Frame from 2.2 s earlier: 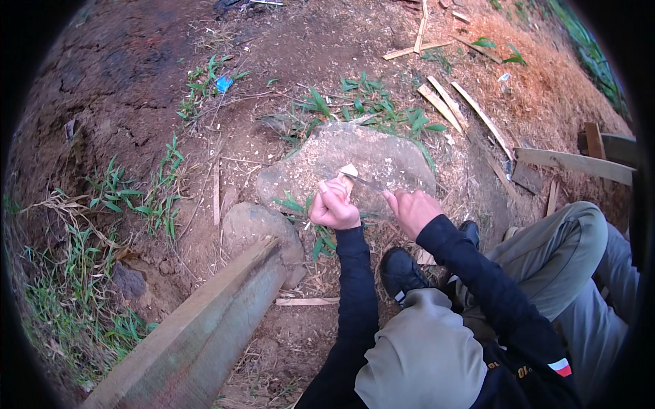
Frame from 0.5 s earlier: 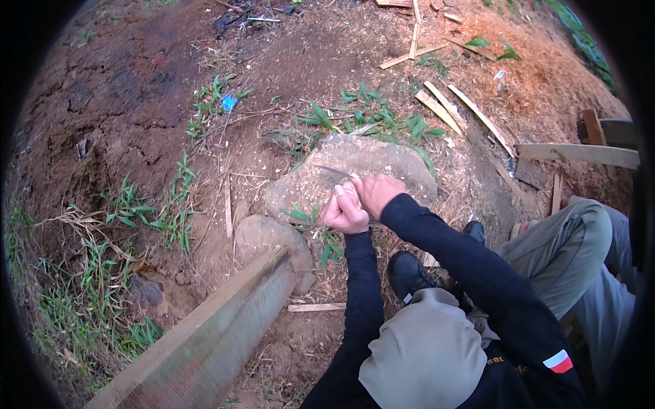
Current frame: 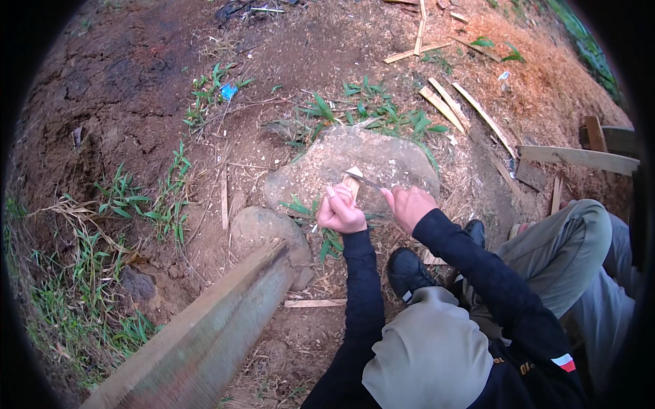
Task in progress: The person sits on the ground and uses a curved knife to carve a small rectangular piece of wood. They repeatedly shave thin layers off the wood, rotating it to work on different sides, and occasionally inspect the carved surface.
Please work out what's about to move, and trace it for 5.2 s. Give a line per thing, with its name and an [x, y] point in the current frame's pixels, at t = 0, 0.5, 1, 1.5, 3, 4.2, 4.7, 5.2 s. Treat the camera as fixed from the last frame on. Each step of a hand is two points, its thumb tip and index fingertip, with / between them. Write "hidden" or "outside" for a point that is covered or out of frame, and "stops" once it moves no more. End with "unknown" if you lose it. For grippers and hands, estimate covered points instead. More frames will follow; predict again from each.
small pale wood block: [349, 185] [349, 186] [351, 186] [359, 202] [377, 197] [383, 196] [384, 196] [381, 211]
curved knife with wooden handle: [377, 186] [363, 167] [357, 169] [401, 164] [436, 164] [424, 169] [444, 168] [440, 169]
left hand: [326, 190]/[346, 205] [335, 196]/[352, 214] [337, 190]/[355, 207] [296, 179]/[310, 204] [382, 206]/[344, 178] [355, 222]/[349, 188] [381, 227]/[354, 186] [357, 233]/[373, 193]
right hand: [385, 195]/[399, 197] [370, 175]/[385, 183] [361, 173]/[379, 182] [390, 182]/[393, 187] [407, 214]/[427, 207] [385, 223]/[410, 210] [402, 209]/[425, 207] [401, 218]/[428, 208]

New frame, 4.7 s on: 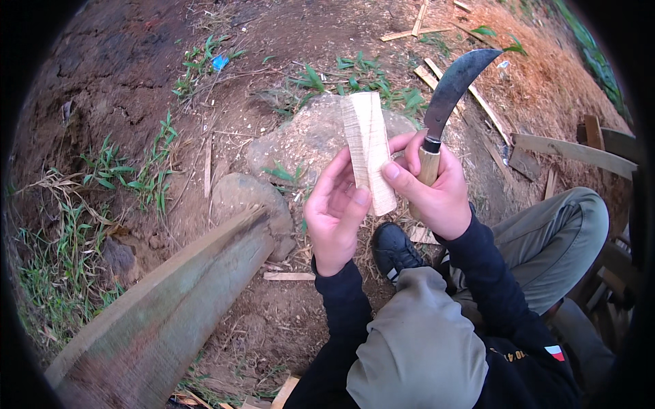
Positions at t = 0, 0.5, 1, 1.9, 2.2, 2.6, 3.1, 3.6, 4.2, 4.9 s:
small pale wood block: [369, 153] [365, 169] [367, 188] [383, 175] [369, 180] [355, 156] [344, 151] [345, 146] [349, 144] [355, 141]
curved knife with wooden handle: [435, 127] [431, 126] [432, 139] [460, 126] [453, 130] [384, 151] [375, 144] [372, 152] [363, 164] [369, 152]
left hand: [365, 186]/[338, 145] [338, 191]/[359, 154] [330, 192]/[366, 159] [368, 188]/[368, 169] [352, 190]/[353, 174] [350, 166]/[347, 157] [327, 148]/[326, 155] [295, 143]/[326, 161] [301, 142]/[329, 163] [318, 133]/[347, 155]
right hand: [388, 167]/[414, 167] [386, 176]/[417, 168] [377, 197]/[414, 175] [408, 156]/[438, 148] [399, 170]/[428, 161] [358, 166]/[375, 171] [351, 155]/[366, 160] [379, 161]/[386, 178] [381, 183]/[373, 165] [378, 162]/[386, 172]

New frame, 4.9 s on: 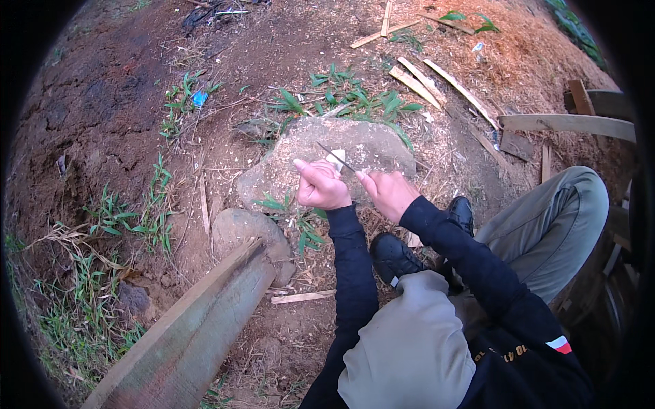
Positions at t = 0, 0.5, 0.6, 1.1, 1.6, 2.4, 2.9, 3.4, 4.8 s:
small pale wood block: [334, 163] [319, 158] [316, 159] [322, 165] [327, 182] stops
curved knife with wooden handle: [351, 169] [348, 172] [355, 176] [364, 160] [369, 192] [353, 195] [351, 189] [354, 196] [353, 195]
left hand: [296, 162]/[328, 178] [309, 169]/[299, 167] [305, 165]/[295, 166] [317, 170]/[298, 169] [328, 190]/[311, 178] [325, 194]/[309, 186] stops
right hand: [361, 178]/[372, 186] [359, 181]/[372, 192] [359, 178]/[372, 191] [358, 170]/[367, 175] [379, 204]/[380, 192] [383, 219]/[354, 194] [377, 213]/[346, 185] stops

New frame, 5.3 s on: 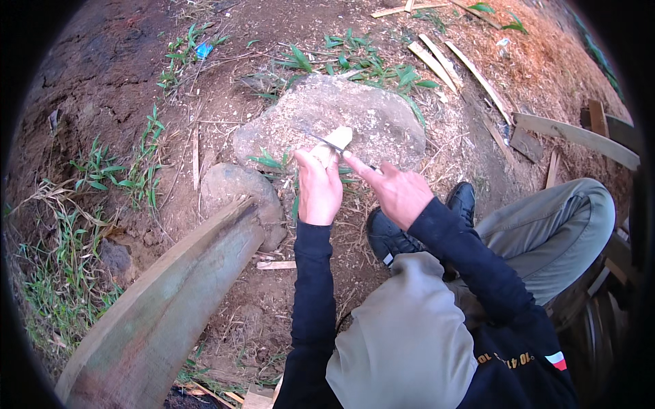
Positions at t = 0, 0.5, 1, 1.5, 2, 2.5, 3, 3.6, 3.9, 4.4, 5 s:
small pale wood block: [330, 147] [329, 144] [331, 140] [316, 160] [328, 172] [339, 171] [321, 188] [312, 191] [314, 192] [323, 179] [298, 175]
curved knife with wooden handle: [352, 156] [360, 160] [396, 128] [402, 135] [371, 168] [378, 194] [360, 207] [366, 218] [365, 210] [356, 194] [353, 190]
left hand: [331, 158]/[312, 152] [330, 152]/[310, 148] [331, 147]/[310, 133] [274, 144]/[306, 127] [298, 156]/[300, 123] [313, 185]/[317, 133] [264, 223]/[302, 133] [230, 233]/[283, 145] [233, 233]/[283, 144] [235, 210]/[292, 133] [221, 208]/[271, 133]
right hand: [380, 185]/[349, 153] [382, 179]/[353, 149] [406, 160]/[403, 121] [405, 153]/[403, 133] [413, 203]/[376, 161] [428, 222]/[376, 197] [412, 239]/[362, 212] [413, 247]/[351, 225] [415, 242]/[354, 217] [399, 224]/[339, 204] [390, 216]/[341, 188]

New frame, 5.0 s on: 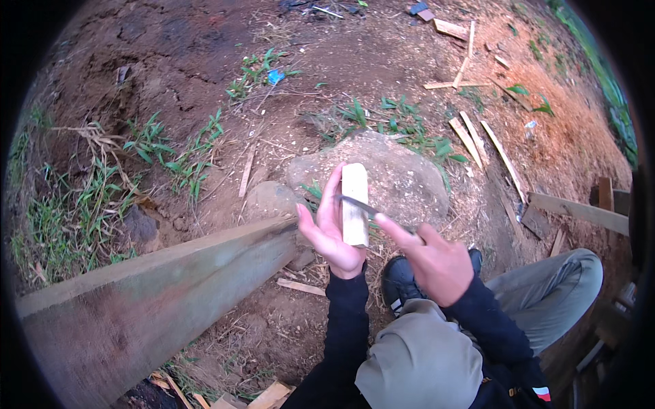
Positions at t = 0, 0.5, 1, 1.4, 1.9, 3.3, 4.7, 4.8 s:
small pale wood block: [355, 204] [350, 201] [357, 207] [363, 207] [353, 206] [346, 200] [380, 186] [376, 180]
curved knife with wooden handle: [396, 224] [407, 227] [398, 225] [398, 224] [388, 223] [387, 218] [412, 197] [429, 192]
left hand: [290, 210]/[339, 167] [292, 232]/[328, 151] [291, 238]/[337, 157] [286, 257]/[334, 159] [271, 253]/[325, 161] [284, 218]/[327, 158] [373, 186]/[373, 189] [376, 181]/[367, 176]
right hand: [417, 252]/[390, 219] [414, 234]/[432, 240] [399, 235]/[423, 233] [397, 235]/[421, 236] [383, 233]/[409, 235] [383, 229]/[407, 229] [410, 204]/[419, 215] [429, 200]/[426, 214]

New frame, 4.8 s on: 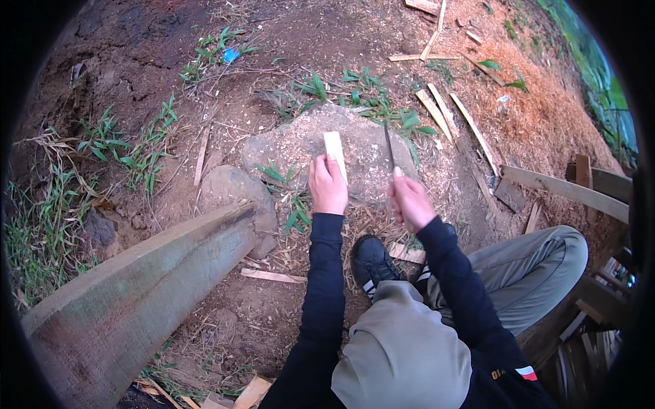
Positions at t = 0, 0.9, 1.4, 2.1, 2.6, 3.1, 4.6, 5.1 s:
small pale wood block: [336, 156] [337, 150] [336, 150] [325, 149] [323, 161] [325, 156] stops
curved knife with wooden handle: [394, 166] [378, 174] [392, 159] [357, 172] [351, 178] [351, 177] [348, 175] [344, 178]
left hand: [336, 157]/[326, 153] [335, 164]/[327, 156] [330, 161]/[324, 154] [326, 162]/[310, 153] [319, 170]/[309, 160] [288, 156]/[304, 164] [269, 161]/[303, 173] [266, 156]/[299, 172]
right hand: [394, 174]/[392, 189] [384, 187]/[390, 178] [399, 177]/[404, 171] [361, 181]/[375, 181] [355, 187]/[372, 191] [354, 188]/[369, 191] [349, 185]/[366, 190] [345, 187]/[361, 194]

